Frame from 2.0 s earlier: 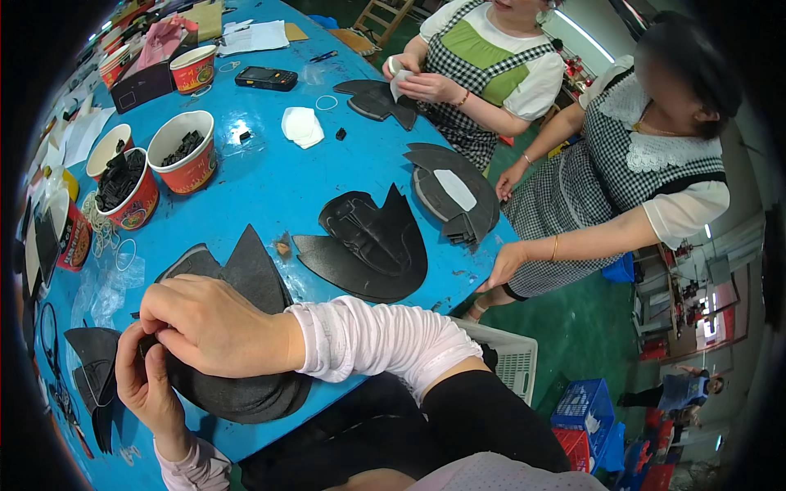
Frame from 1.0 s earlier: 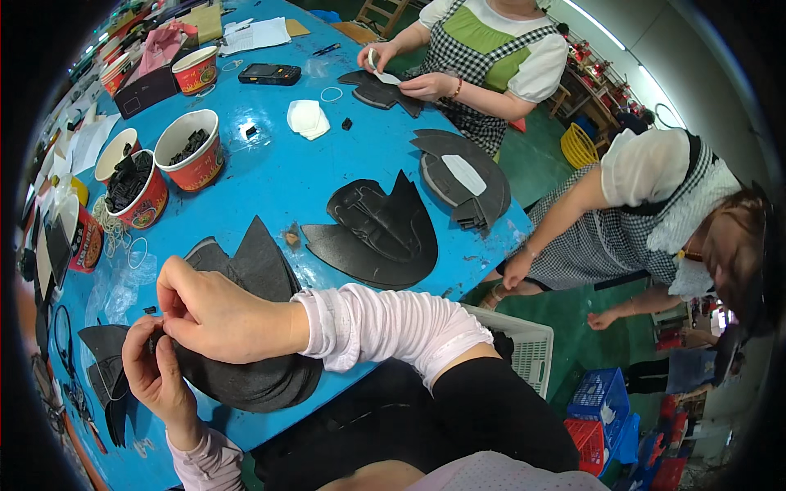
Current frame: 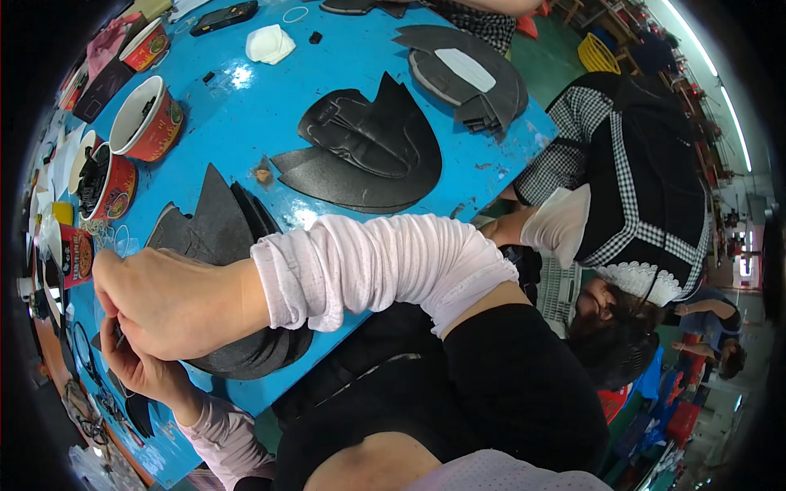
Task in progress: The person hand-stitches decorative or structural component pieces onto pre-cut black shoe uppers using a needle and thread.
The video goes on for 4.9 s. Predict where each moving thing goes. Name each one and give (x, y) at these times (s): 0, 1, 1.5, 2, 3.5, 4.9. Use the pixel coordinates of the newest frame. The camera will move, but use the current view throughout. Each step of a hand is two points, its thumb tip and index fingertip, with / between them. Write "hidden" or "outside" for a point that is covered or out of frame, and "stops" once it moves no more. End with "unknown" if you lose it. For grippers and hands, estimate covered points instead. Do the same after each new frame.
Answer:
small block of black strips: hidden hidden (135, 311) (137, 307) (143, 290) hidden
thin black strip: hidden hidden (202, 153) (212, 156) hidden (205, 247)
left hand: (127, 327)/(108, 313) (132, 325)/(113, 312) (139, 307)/(123, 294) (141, 303)/(125, 288) (149, 285)/(124, 269) (213, 300)/(197, 266)
right hand: (134, 322)/(126, 294) (127, 332)/(116, 303) (214, 147)/(228, 128) (224, 154)/(237, 134) (231, 130)/(239, 98) (218, 229)/(205, 217)

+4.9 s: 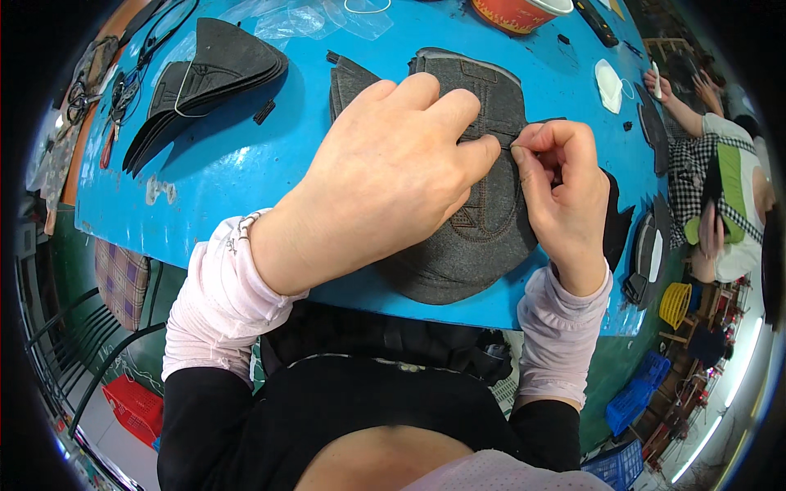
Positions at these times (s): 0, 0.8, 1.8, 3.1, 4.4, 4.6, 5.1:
small block of black strips: hidden (466, 75) (422, 94) (425, 99) (440, 93) (453, 105) (441, 112)
left hand: (442, 174)/(487, 146) (486, 102)/(515, 22) (430, 120)/(442, 69) (438, 122)/(463, 62) (446, 118)/(454, 75) (452, 125)/(476, 74) (436, 130)/(462, 79)
right hand: (517, 149)/(538, 139) (590, 130)/(597, 100) (457, 120)/(473, 90) (459, 126)/(492, 108) (463, 116)/(498, 101) (476, 117)/(501, 105) (503, 132)/(525, 118)

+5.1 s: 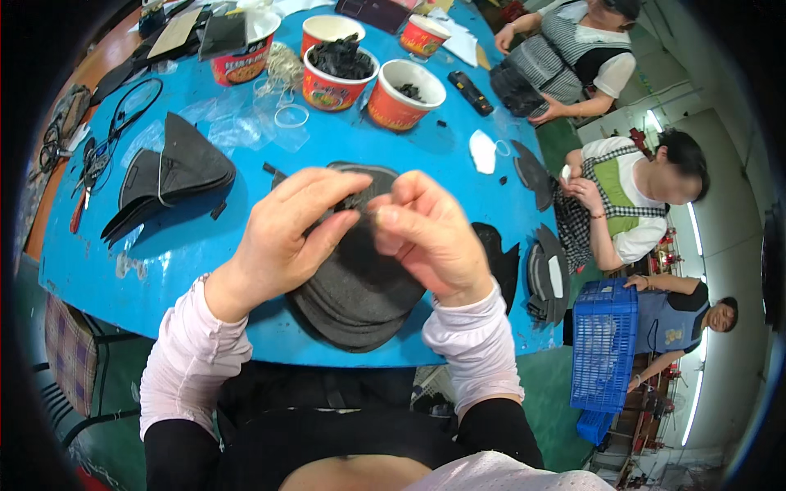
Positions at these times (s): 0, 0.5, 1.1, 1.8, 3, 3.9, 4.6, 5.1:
black stitched shoe upper: (359, 260) (359, 260) (359, 260) (359, 260) (359, 260) (377, 230) (368, 237) (368, 237)
small block of black strips: (350, 203) (331, 196) hidden hidden hidden hidden hidden hidden
thin black strip: (371, 221) (392, 217) (380, 213) hidden hidden hidden hidden hidden
left hand: (348, 215)/(362, 179) (337, 198)/(348, 171) (335, 233)/(358, 210) (321, 235)/(344, 212) (320, 225)/(333, 201) (283, 143)/(289, 130) (310, 149)/(331, 134) (364, 55)/(373, 46)
right hand: (389, 209)/(405, 197) (404, 217)/(431, 212) (392, 216)/(403, 208) (379, 229)/(365, 221) (384, 232)/(396, 220) (470, 184)/(471, 177) (452, 190)/(458, 183) (468, 188)/(467, 184)

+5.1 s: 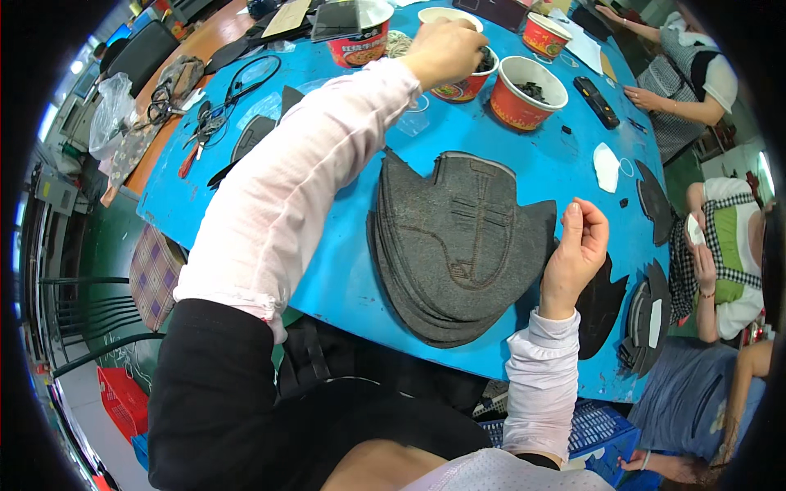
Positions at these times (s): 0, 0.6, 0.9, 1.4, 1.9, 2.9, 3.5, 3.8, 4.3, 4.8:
small block of black strips: hidden hidden hidden hidden hidden hidden (542, 235) (523, 229) (506, 240) (520, 236)
left hand: (480, 54)/(488, 46) (537, 93)/(536, 90) (535, 94)/(534, 87) (569, 93)/(569, 86) (575, 97)/(573, 94) (400, 146)/(414, 141) (532, 248)/(537, 227) (512, 246)/(519, 223) (491, 251)/(497, 232) (507, 254)/(517, 236)
right hand: (577, 205)/(577, 201) (570, 208)/(568, 205) (568, 202)/(567, 199) (582, 202)/(581, 197) (590, 201)/(589, 198) (585, 208)/(587, 203) (548, 233)/(566, 220) (526, 246)/(541, 227) (507, 245)/(517, 230) (516, 246)/(530, 229)

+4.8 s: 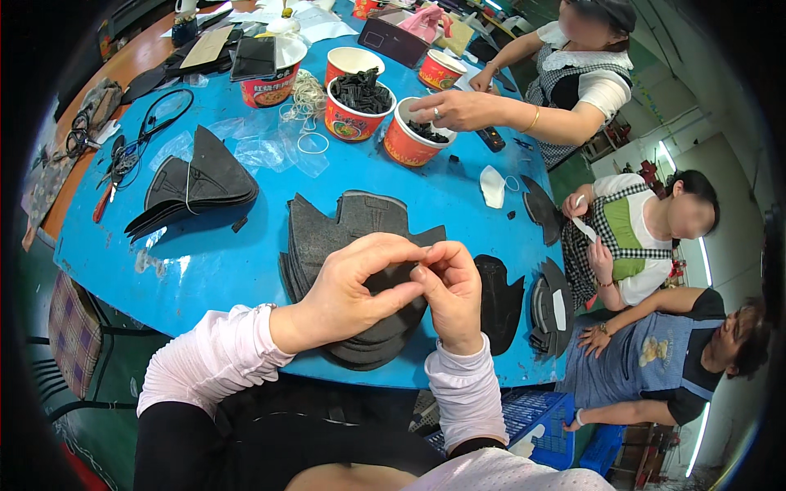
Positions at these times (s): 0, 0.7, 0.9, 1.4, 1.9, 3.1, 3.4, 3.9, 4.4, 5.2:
small block of black strips: (420, 261) (413, 265) hidden hidden hidden hidden (371, 241) (344, 224) (344, 240) hidden
left hand: (410, 279)/(417, 262) (404, 273)/(414, 257) (393, 279)/(405, 265) (376, 308)/(392, 293) (374, 314)/(388, 301) (373, 284)/(384, 273) (365, 249)/(368, 232) (337, 235)/(335, 215) (339, 249)/(344, 229) (338, 246)/(347, 231)
right hand: (417, 271)/(428, 254) (416, 273)/(427, 259) (413, 283)/(427, 269) (432, 253)/(451, 243) (407, 265)/(417, 256) (407, 267)/(401, 257) (383, 250)/(388, 231) (353, 240)/(360, 223) (344, 252)/(352, 235) (347, 245)/(359, 232)

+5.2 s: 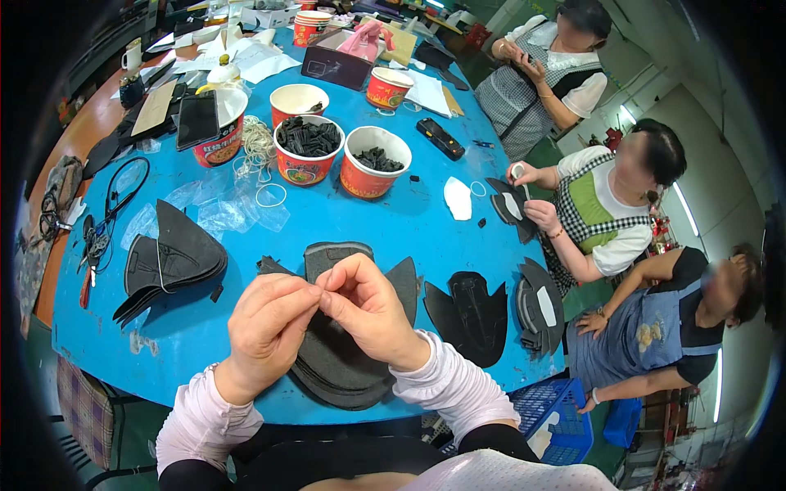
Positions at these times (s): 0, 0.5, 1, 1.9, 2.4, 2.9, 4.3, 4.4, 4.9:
black stitched shoe upper: (334, 341) (334, 341) (334, 341) (334, 341) (334, 341) (361, 315) (469, 335) stops
left hand: (312, 302)/(316, 291) (308, 293)/(314, 283) (310, 334)/(318, 323) (331, 330)/(347, 307) (321, 326)/(336, 307) (320, 305)/(325, 297) (317, 296)/(320, 279) (311, 292)/(314, 274) (315, 302)/(316, 284)
right hand: (320, 299)/(329, 284) (343, 288)/(358, 269) (364, 291)/(383, 284) (394, 301)/(379, 289) (439, 261)/(433, 249) (417, 274)/(434, 260) (355, 306)/(358, 285) (322, 308)/(322, 289) (326, 297)/(328, 282)

